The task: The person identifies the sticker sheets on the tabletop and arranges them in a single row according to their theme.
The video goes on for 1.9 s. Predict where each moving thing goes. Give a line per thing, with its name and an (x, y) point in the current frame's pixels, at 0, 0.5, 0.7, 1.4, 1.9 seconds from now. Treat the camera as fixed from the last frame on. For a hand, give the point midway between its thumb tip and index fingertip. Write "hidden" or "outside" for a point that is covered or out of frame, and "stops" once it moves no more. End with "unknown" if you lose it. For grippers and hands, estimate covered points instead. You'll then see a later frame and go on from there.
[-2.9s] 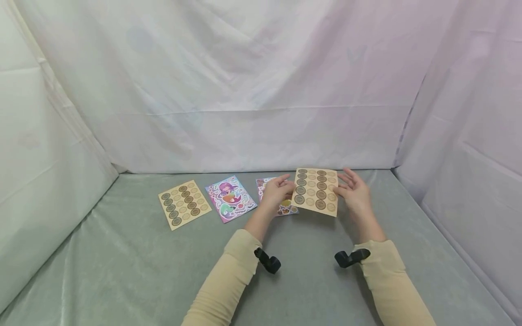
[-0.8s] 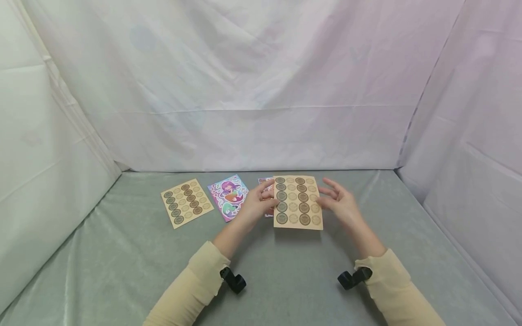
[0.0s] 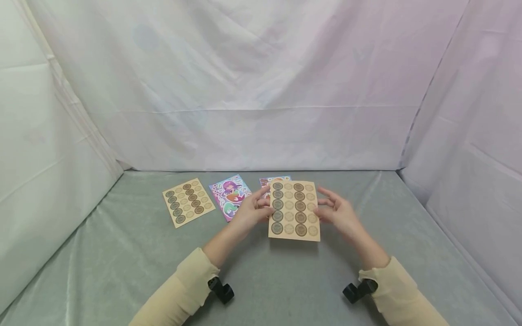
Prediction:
tan sheet of round stickers: (294, 209) (292, 215) (292, 219) (288, 231) (277, 236)
left hand: (273, 199) (270, 205) (268, 208) (266, 219) (254, 223)
right hand: (318, 199) (315, 206) (315, 210) (312, 221) (301, 226)

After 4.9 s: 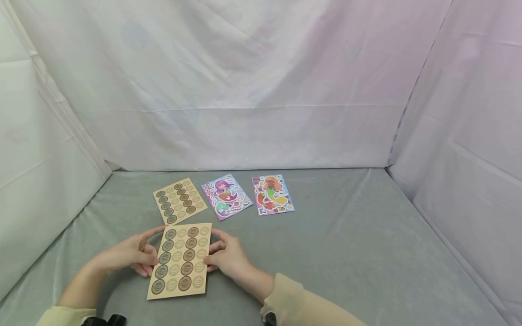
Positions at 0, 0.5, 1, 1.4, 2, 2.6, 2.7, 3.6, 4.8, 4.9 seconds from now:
tan sheet of round stickers: (182, 260) (173, 264) (167, 264) stops
left hand: (159, 244) (152, 246) (147, 245) (146, 245) (145, 245) (147, 245) (148, 245) (148, 243) (145, 214) (145, 211)
right hand: (205, 246) (197, 252) (192, 252) (189, 252) (187, 252) (187, 253) (187, 252) (185, 252) (192, 230) (193, 227)

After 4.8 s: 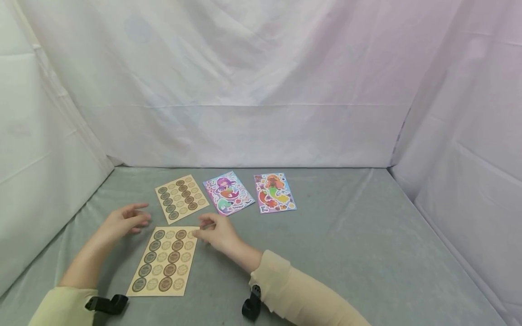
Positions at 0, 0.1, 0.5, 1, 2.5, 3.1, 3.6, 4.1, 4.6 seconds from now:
left hand: (147, 211) (147, 207) (147, 198) (148, 191) (150, 189) (148, 188) (147, 189) (153, 194) (155, 197)
right hand: (194, 227) (195, 224) (194, 213) (193, 207) (192, 205) (194, 203) stops

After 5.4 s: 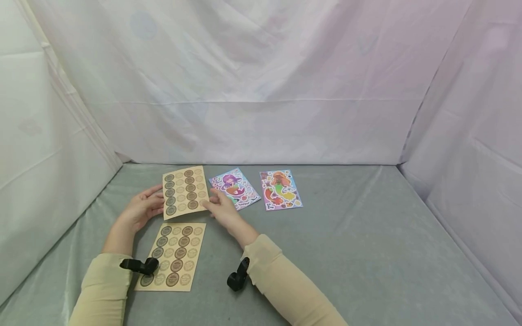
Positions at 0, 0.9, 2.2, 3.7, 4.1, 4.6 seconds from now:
tan sheet of round stickers: (185, 192) (189, 199) (194, 199) (208, 200) (212, 203) (220, 209)
left hand: (161, 192) (165, 193) (175, 189) (185, 190) (191, 192) (199, 197)
right hand: (205, 196) (208, 193) (217, 193) (229, 195) (236, 198) (243, 204)

